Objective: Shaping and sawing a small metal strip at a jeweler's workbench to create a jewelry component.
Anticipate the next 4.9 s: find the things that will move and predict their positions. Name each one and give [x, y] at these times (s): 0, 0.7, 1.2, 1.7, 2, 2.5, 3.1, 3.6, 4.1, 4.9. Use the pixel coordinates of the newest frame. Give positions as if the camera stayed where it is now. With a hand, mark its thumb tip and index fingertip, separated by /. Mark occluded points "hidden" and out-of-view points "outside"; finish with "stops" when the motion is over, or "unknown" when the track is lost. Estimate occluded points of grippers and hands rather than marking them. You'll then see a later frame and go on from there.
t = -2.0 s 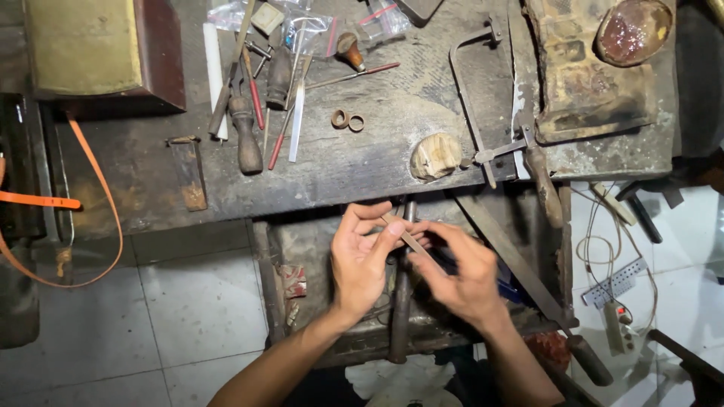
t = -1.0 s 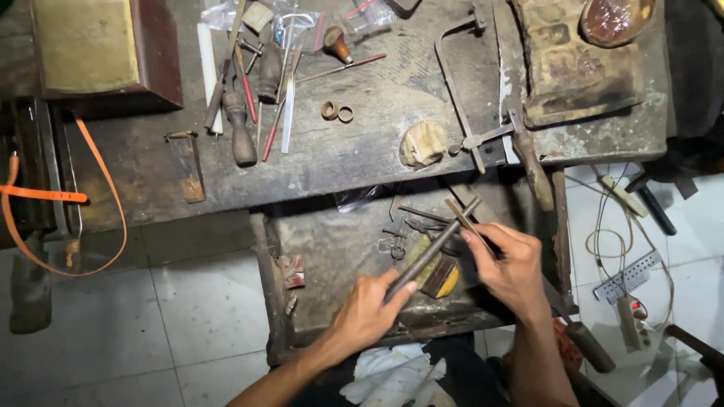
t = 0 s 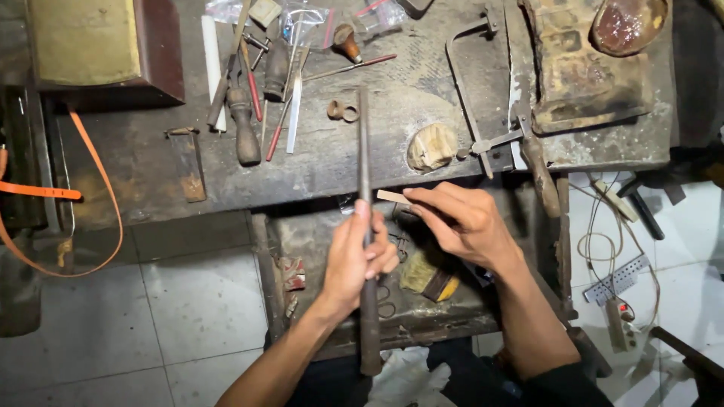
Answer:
long tapered steel ring mandrel: [366, 232] [392, 240] [389, 241] [389, 241] [389, 241] [389, 241] [388, 242] [388, 242] [387, 246] [384, 250]
left hand: [358, 206]/[382, 228] [384, 233]/[404, 238] [317, 119]/[318, 104] [366, 179]/[361, 177] [372, 209]/[372, 196] [388, 219]/[392, 206] [378, 209]/[384, 201] [377, 210]/[383, 201] [377, 213]/[383, 212] [376, 201]/[383, 215]

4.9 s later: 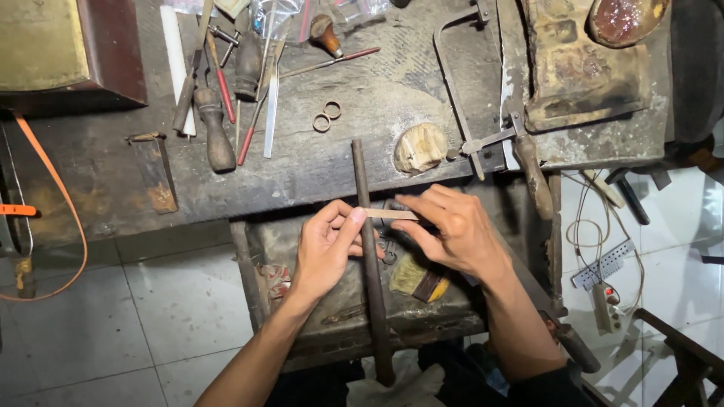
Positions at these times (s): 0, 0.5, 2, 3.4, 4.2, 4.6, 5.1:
flat copper-colored metal strip: [388, 214] [379, 214] [373, 217] [352, 220] [355, 225] [352, 223] [354, 219]
long tapered steel ring mandrel: [371, 260] [368, 260] [364, 263] [354, 268] stops
left hand: [361, 210]/[369, 223] [333, 204]/[364, 221] [354, 214]/[368, 227] [334, 206]/[367, 235] [336, 207]/[361, 236] [330, 207]/[358, 229] [336, 207]/[359, 226]
right hand: [399, 218]/[400, 205] [395, 217]/[391, 213] [387, 219]/[382, 213] [359, 228]/[363, 222] [364, 226]/[362, 224] [358, 224]/[357, 218] [363, 220]/[358, 217]

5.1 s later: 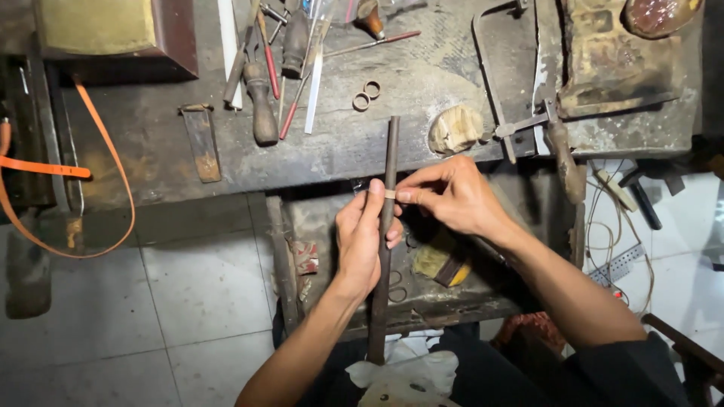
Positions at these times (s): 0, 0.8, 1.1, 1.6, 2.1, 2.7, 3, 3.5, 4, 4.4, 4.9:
flat copper-colored metal strip: [391, 193] [391, 193] [395, 192] [387, 195] [372, 194] [348, 184] [357, 186] [352, 183] [349, 182] [359, 180] [360, 188]
left hand: [375, 180]/[395, 201] [376, 177]/[402, 197] [400, 209]/[375, 189] [396, 202]/[396, 190] [391, 194]/[397, 183] [391, 192]/[395, 189] [403, 200]/[411, 200] [396, 196]/[406, 201] [395, 194]/[406, 197] stops
right hand: [400, 195]/[396, 191] [396, 193]/[395, 190] [411, 195]/[411, 184] [536, 191]/[487, 162] [404, 198]/[402, 197] [408, 190]/[406, 196] [418, 197]/[386, 190] [410, 191]/[370, 187] [403, 192]/[371, 186] [401, 186]/[377, 190] [401, 184]/[373, 185]

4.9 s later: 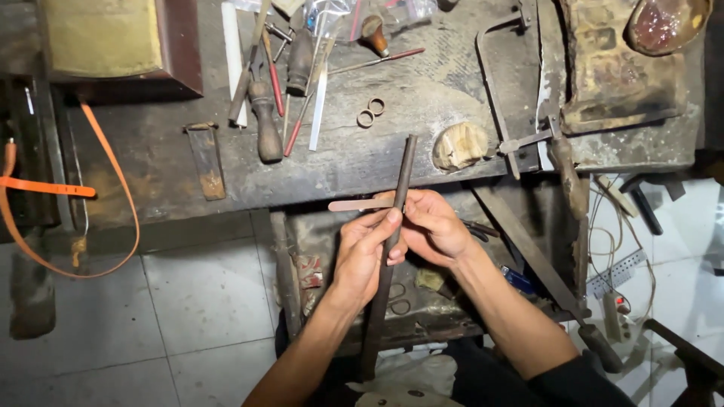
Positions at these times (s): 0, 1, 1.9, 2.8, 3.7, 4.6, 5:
flat copper-colored metal strip: [362, 205] [367, 211] [364, 217] [377, 214] [355, 210] [367, 209] [382, 212]
long tapered steel ring mandrel: [388, 257] [391, 256] [389, 254] [390, 248] [389, 248] [395, 244] [399, 246]
small metal hammer: hidden hidden hidden [456, 221] [488, 249] [543, 262] [455, 226]
left hand: [398, 211]/[410, 210] [399, 213]/[406, 206] [394, 217]/[397, 222] [395, 217]/[401, 212] [387, 218]/[400, 215] [395, 215]/[399, 225] [382, 213]/[391, 221]
right hand: [403, 202]/[376, 201] [404, 205]/[376, 203] [401, 208]/[379, 214] [463, 232]/[460, 222] [472, 266]/[460, 259] [490, 285]/[482, 280] [458, 254]/[445, 250]

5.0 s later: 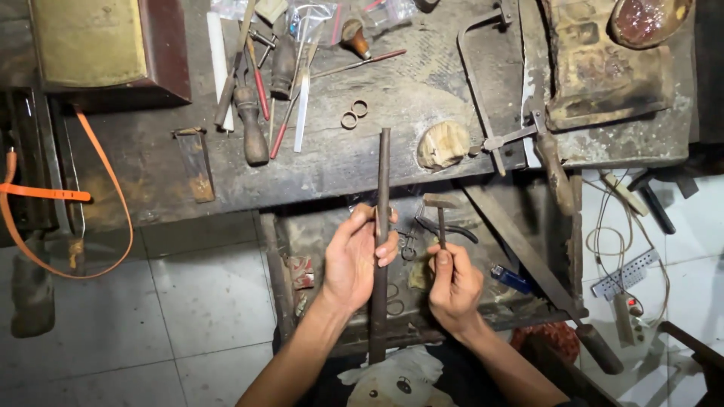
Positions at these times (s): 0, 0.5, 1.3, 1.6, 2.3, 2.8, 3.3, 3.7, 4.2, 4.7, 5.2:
flat copper-colored metal strip: [364, 213] [347, 222] [345, 183] [351, 187] [368, 198] [373, 198] [373, 197] [376, 212] [413, 231] [427, 208] [427, 217]
long tapered steel ring mandrel: [381, 246] [376, 241] [382, 223] [388, 226] [387, 227] [389, 230] [389, 232] [382, 230] [389, 241] stops
small metal hammer: [441, 226] [449, 243] [618, 288] [446, 216] [525, 255] [430, 219] [429, 222] [447, 230] hidden hidden hidden
left hand: [364, 214]/[374, 222] [367, 205]/[390, 209] [378, 182]/[395, 183] [378, 178]/[400, 177] [375, 177]/[402, 188] [378, 179]/[399, 192] [377, 181]/[403, 190] [367, 185]/[394, 191] [383, 200]/[386, 213] [377, 193]/[397, 199] [380, 199]/[399, 204]
right hand: [443, 254]/[431, 251] [457, 269]/[447, 264] [496, 263]/[481, 260] [456, 252]/[452, 235] [471, 269]/[478, 256] [464, 255]/[463, 246] [457, 240]/[448, 243] [463, 241]/[454, 244] [411, 246]/[438, 210] [407, 195]/[405, 212] [408, 204]/[411, 212]

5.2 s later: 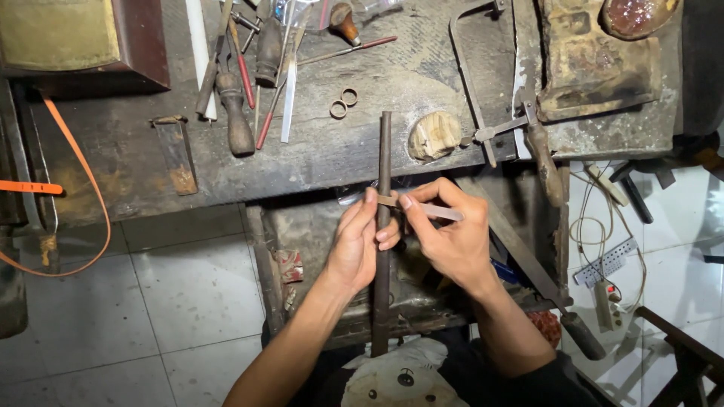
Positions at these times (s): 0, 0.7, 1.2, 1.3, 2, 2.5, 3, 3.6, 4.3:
flat copper-colored metal strip: [422, 208] [393, 203] [389, 202] [391, 205] [394, 201] [387, 198] [389, 198] [398, 198] [453, 97]
long tapered steel ring mandrel: [382, 234] [381, 239] [378, 239] [378, 240] [384, 240] [377, 238] [376, 237] [373, 237] [388, 253]
left hand: [374, 190]/[393, 195] [372, 185]/[392, 214] [368, 186]/[390, 204] [369, 187]/[393, 203] [379, 184]/[400, 205] [368, 182]/[395, 199] [374, 185]/[387, 214] [371, 185]/[392, 202] [399, 213]/[420, 220]
right hand: [404, 195]/[407, 203] [407, 211]/[421, 215] [397, 205]/[404, 208] [401, 211]/[407, 216] [404, 200]/[401, 193] [396, 199]/[392, 191] [392, 200]/[386, 197] [414, 204]/[408, 192] [485, 120]/[498, 123]

